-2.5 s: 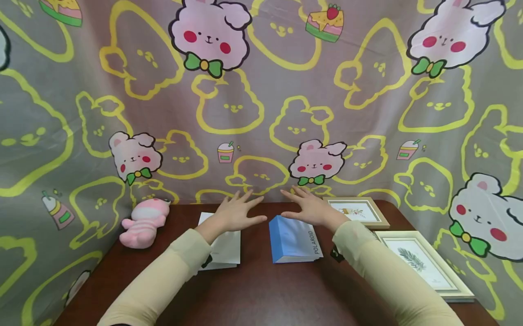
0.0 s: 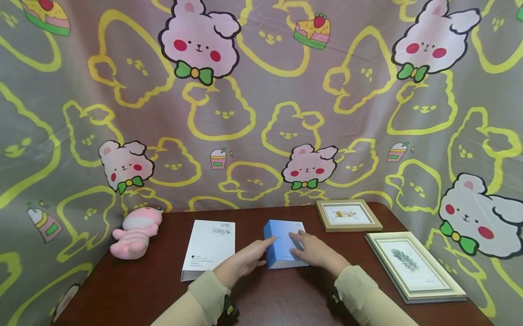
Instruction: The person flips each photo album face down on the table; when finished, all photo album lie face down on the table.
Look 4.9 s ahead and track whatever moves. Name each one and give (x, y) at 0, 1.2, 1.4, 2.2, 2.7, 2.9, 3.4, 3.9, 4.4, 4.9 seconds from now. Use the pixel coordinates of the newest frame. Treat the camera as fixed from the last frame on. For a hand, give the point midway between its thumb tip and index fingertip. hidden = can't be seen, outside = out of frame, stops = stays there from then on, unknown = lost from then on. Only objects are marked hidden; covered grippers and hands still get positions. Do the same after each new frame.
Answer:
blue Polaroid photo album: (287, 244) (287, 241) (289, 240) (291, 240) (290, 237) (290, 236) stops
left hand: (275, 241) (259, 228) (258, 226) (258, 224) (260, 221) (261, 221) (263, 225) stops
right hand: (290, 244) (281, 241) (271, 243) (268, 240) (272, 236) (272, 234) (280, 223) (281, 220) (279, 220) (292, 212)

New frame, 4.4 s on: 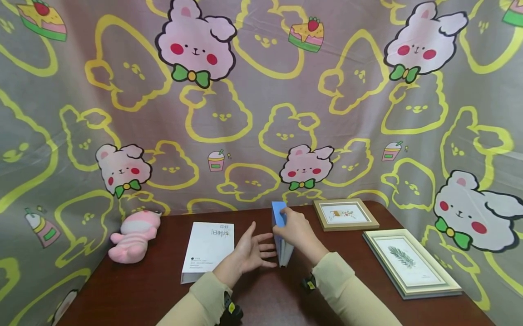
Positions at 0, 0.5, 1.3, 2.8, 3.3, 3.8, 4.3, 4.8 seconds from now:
blue Polaroid photo album: (283, 234) (287, 233) (289, 234) (290, 240) (291, 242) stops
right hand: (277, 220) (290, 212) (306, 214) (310, 226) (312, 228) (312, 227) (309, 230) (276, 226)

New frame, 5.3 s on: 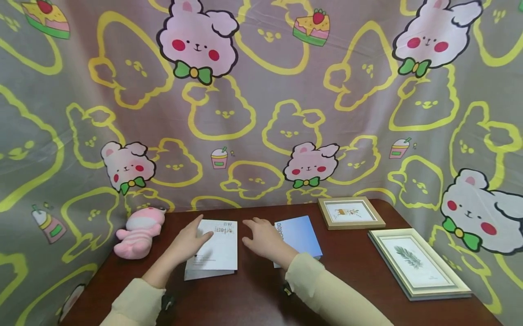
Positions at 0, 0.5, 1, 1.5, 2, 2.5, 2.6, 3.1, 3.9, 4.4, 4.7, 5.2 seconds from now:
white photo album: (212, 248) (212, 248) (212, 248) (212, 248) (211, 246) (213, 244) (213, 242) (216, 236) (221, 231) (223, 230) (225, 229) (229, 233)
left hand: (205, 225) (190, 242) (193, 249) (201, 252) (197, 241) (186, 233) (185, 230) (186, 219) (195, 209) (199, 212) (206, 219) (209, 222)
right hand: (243, 230) (224, 247) (222, 259) (223, 261) (221, 263) (221, 262) (220, 260) (198, 244) (196, 241) (202, 238) (209, 232) (218, 229)

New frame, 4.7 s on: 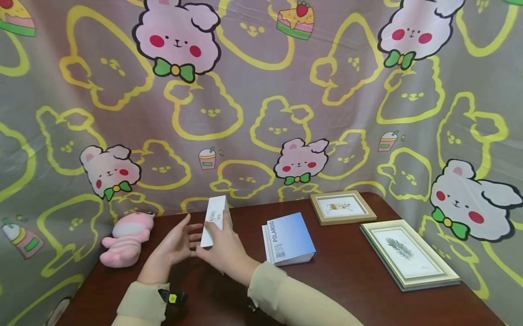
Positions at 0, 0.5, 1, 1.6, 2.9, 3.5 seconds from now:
white photo album: (216, 232) (220, 235) (221, 236) (219, 238) (220, 244) (219, 246)
left hand: (196, 221) (199, 224) (198, 224) (193, 225) (187, 228) (185, 229)
right hand: (199, 235) (208, 232) (232, 219) (234, 219) (243, 231) (244, 231)

